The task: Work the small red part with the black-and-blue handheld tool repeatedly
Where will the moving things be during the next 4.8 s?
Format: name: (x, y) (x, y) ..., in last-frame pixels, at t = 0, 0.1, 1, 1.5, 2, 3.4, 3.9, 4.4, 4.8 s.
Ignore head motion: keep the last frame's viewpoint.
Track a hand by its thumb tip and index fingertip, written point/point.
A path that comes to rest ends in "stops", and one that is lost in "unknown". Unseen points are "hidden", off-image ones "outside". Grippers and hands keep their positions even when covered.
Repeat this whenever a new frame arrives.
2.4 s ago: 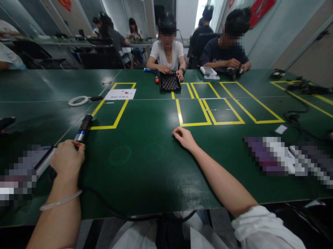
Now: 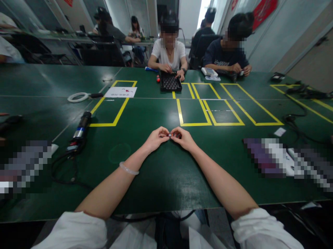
black-and-blue electric screwdriver: (79, 133) (79, 133) (79, 133) (79, 134) (96, 131) (167, 124) (167, 124) (166, 122) (138, 127)
small red part: (170, 135) (170, 136) (170, 134) (169, 135) (169, 135) (171, 133) (171, 133) (167, 133) (138, 138)
left hand: (171, 138)/(168, 135) (171, 139)/(168, 135) (136, 143)/(137, 132) (85, 149)/(80, 143) (105, 147)/(98, 137) (171, 140)/(166, 126) (173, 135)/(166, 126) (170, 133)/(163, 123) (141, 138)/(134, 127)
right hand: (171, 138)/(171, 135) (171, 138)/(171, 135) (171, 136)/(172, 134) (170, 137)/(172, 135) (170, 137)/(171, 135) (173, 134)/(172, 133) (177, 134)/(174, 129) (178, 133)/(175, 129) (177, 133)/(174, 132)

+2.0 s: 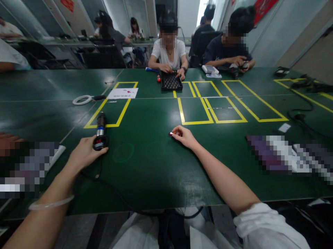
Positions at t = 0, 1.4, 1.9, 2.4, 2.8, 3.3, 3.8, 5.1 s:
black-and-blue electric screwdriver: (100, 131) (168, 123) (169, 122) (167, 121) (140, 126) (97, 133) (86, 136) (87, 136)
small red part: (171, 133) (173, 131) (173, 131) (169, 131) (141, 137) (97, 145) (87, 148) (170, 129)
left hand: (110, 147)/(102, 138) (173, 138)/(168, 124) (175, 134)/(168, 124) (172, 132)/(165, 121) (144, 137)/(137, 127) (102, 144)/(92, 138) (90, 148)/(84, 146) (171, 128)/(171, 122)
right hand: (172, 136)/(173, 133) (175, 132)/(173, 131) (179, 132)/(175, 127) (180, 131)/(177, 127) (179, 131)/(176, 131) (178, 131)/(175, 131) (178, 131)/(175, 131) (175, 132)/(174, 129)

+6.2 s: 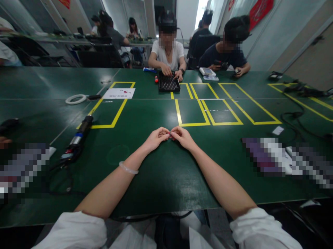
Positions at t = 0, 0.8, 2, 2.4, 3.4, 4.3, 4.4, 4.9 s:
black-and-blue electric screwdriver: (78, 138) (78, 138) (78, 138) (78, 138) (77, 140) (147, 125) (157, 123) (164, 122)
left hand: (171, 135)/(169, 134) (170, 137)/(168, 133) (169, 136)/(168, 133) (159, 141)/(160, 133) (80, 157)/(78, 143) (150, 143)/(147, 129) (161, 141)/(158, 126) (169, 139)/(166, 124)

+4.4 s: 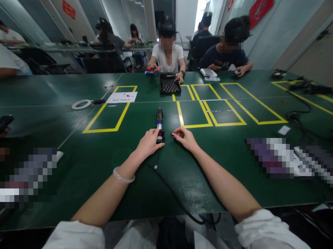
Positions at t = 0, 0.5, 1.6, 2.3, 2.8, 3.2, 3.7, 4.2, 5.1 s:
black-and-blue electric screwdriver: (160, 126) (166, 124) (166, 125) (158, 125) (105, 134) (97, 137) (83, 141) stops
small red part: (173, 134) (173, 133) (171, 133) (161, 136) (106, 144) (125, 142) (147, 139) (170, 136) (170, 137)
left hand: (163, 144)/(160, 128) (172, 141)/(168, 126) (175, 134)/(168, 125) (163, 137)/(159, 125) (109, 143)/(102, 134) unknown

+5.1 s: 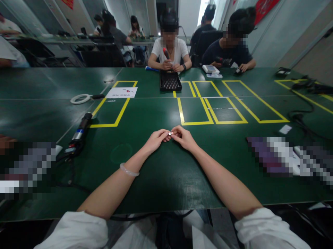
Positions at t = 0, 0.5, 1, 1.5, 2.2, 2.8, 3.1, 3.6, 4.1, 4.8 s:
black-and-blue electric screwdriver: (79, 135) (79, 135) (79, 135) (79, 135) (79, 135) (79, 135) (79, 135) (79, 135) (122, 128) (155, 122)
left hand: (170, 133)/(171, 135) (172, 137)/(171, 135) (171, 137)/(169, 134) (171, 137)/(169, 133) (171, 137)/(169, 133) (170, 137)/(169, 132) (156, 140)/(157, 132) (89, 148)/(79, 142) unknown

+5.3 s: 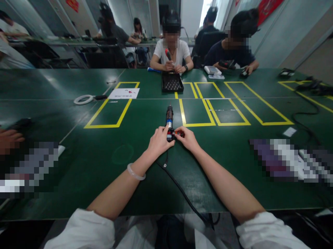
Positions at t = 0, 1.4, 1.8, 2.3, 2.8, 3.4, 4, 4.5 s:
black-and-blue electric screwdriver: (170, 124) (160, 125) (126, 129) (82, 135) stops
small red part: (174, 133) (160, 135) (126, 138) (80, 146) hidden hidden (173, 136) (172, 136)
left hand: (174, 141)/(170, 126) (163, 136)/(158, 124) (129, 138)/(122, 128) (85, 145)/(77, 140) (81, 141)/(75, 145) (172, 133)/(174, 126) (174, 138)/(172, 136) (173, 138)/(171, 135)

